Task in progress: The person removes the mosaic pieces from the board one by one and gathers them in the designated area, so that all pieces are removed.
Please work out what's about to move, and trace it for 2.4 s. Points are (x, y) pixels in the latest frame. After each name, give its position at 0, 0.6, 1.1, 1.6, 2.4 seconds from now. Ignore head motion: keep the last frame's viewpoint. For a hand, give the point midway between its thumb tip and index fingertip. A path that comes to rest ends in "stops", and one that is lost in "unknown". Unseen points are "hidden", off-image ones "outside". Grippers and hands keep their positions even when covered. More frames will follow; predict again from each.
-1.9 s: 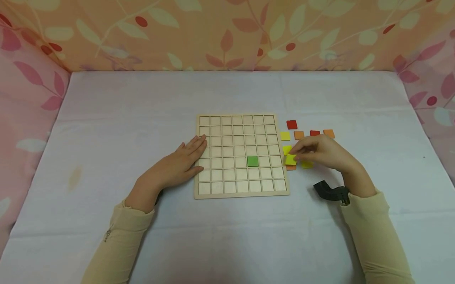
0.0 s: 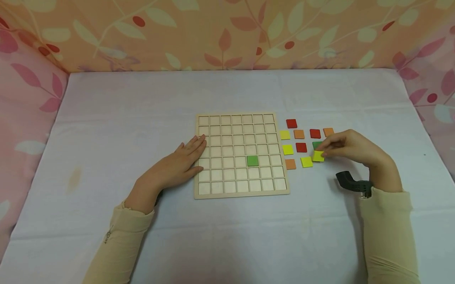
right hand: (321, 154) (323, 156) (324, 156) (321, 154) (298, 156)

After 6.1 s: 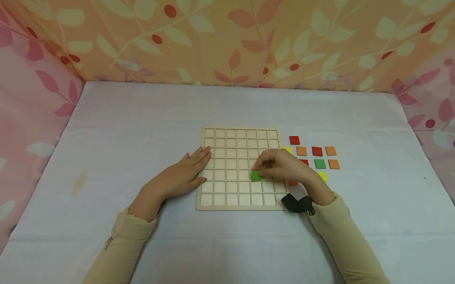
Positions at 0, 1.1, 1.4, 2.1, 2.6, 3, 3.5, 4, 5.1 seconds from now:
light green square mosaic tile: (256, 176) (258, 174) (264, 174) (274, 175) (281, 175) (285, 174) (292, 174) (300, 173) (313, 173)
right hand: (256, 174) (260, 172) (265, 172) (277, 174) (284, 173) (287, 173) (295, 174) (303, 172) (315, 171)

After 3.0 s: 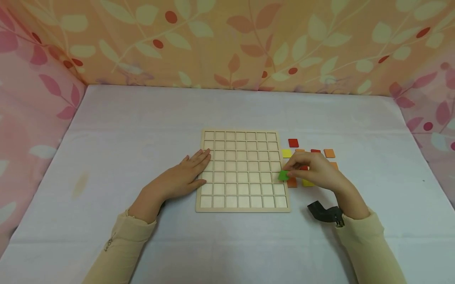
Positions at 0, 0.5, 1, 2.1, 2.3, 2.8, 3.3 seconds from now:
light green square mosaic tile: (284, 176) (291, 176) (299, 175) (312, 175) (314, 176) (324, 176) (329, 177)
right hand: (286, 174) (293, 175) (301, 174) (313, 173) (315, 174) (326, 173) (331, 173)

